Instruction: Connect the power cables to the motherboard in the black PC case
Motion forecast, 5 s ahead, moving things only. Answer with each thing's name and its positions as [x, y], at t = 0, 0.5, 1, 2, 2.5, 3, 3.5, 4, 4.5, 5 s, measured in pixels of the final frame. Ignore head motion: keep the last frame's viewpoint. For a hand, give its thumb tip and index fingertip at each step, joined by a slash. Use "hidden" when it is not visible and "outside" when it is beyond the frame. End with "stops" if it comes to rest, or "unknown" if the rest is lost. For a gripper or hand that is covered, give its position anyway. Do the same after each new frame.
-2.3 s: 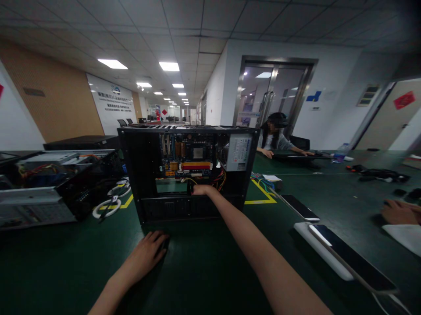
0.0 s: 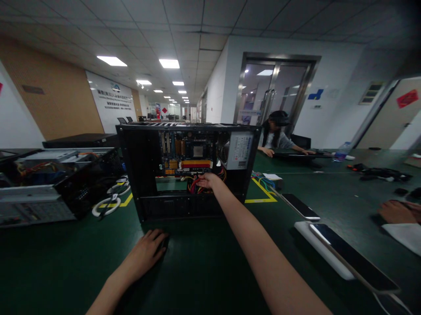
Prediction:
right hand: [200, 178]/[198, 177] [199, 178]/[199, 177] [201, 179]/[201, 179] [193, 194]/[193, 194] [198, 202]/[197, 203] [196, 201]/[196, 200] [190, 189]/[192, 193] [193, 178]/[193, 177] [199, 180]/[198, 180] [199, 179]/[198, 178]

